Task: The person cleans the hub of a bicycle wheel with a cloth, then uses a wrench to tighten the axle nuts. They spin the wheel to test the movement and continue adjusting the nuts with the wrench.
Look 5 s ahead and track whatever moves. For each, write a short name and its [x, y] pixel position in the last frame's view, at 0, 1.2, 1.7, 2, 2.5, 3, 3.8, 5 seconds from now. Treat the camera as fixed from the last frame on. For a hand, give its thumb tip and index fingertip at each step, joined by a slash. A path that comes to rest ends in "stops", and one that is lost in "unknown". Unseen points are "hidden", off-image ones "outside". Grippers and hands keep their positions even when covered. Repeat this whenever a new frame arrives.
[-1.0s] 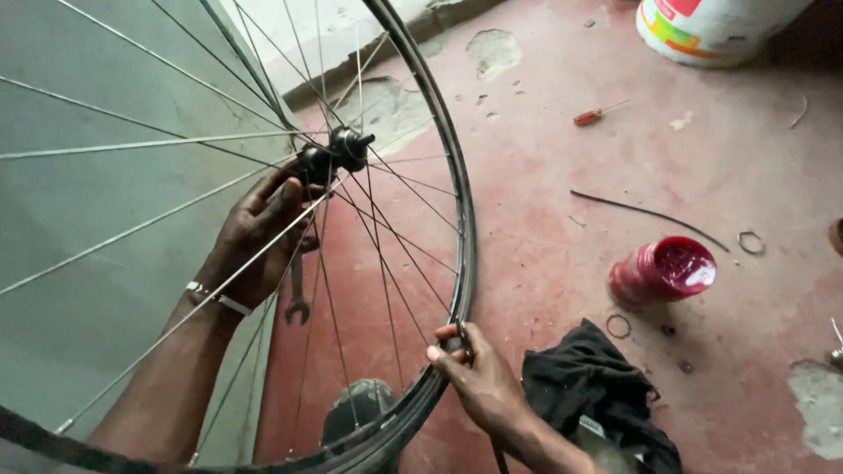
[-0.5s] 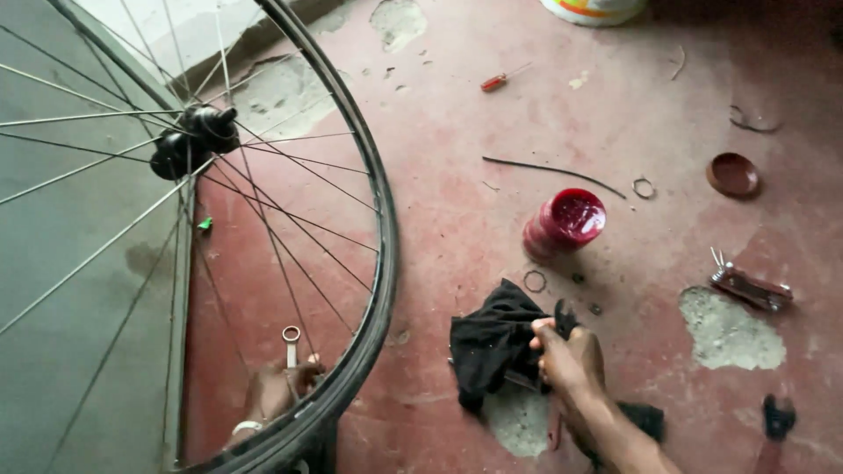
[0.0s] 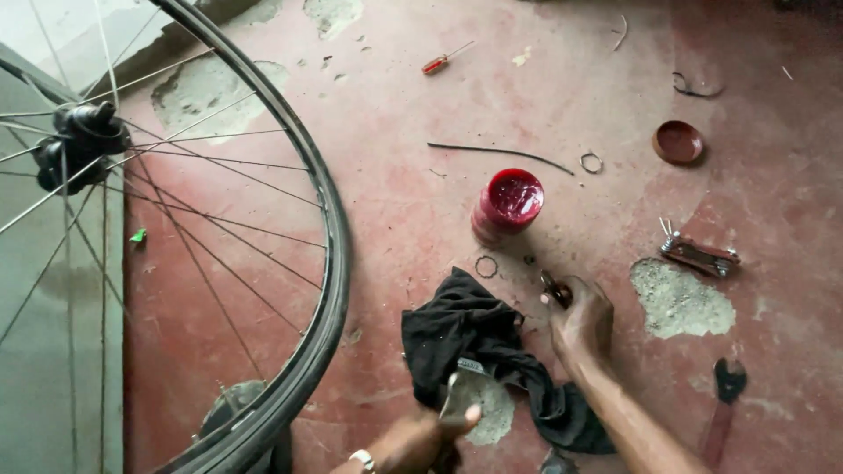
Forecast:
black cloth: [468, 336] [468, 336] [497, 363] [510, 339] [466, 263] [181, 334] stops
steel combination wrench: hidden [449, 304] [436, 330] [445, 323] [433, 344] [247, 342] outside outside
red-handled cone wrench: [561, 303] [543, 326] [530, 303] [521, 288] [461, 335] [221, 310] outside outside
dark axle cone nut: [529, 259] [527, 296] hidden hidden hidden hidden [59, 121] [76, 171]
right hand: [546, 297]/[556, 287] [541, 287]/[523, 285] [467, 329]/[476, 331] [479, 263]/[490, 296] [454, 299]/[439, 280] [354, 254]/[342, 267] [45, 105]/[40, 98] [124, 166]/[118, 131]

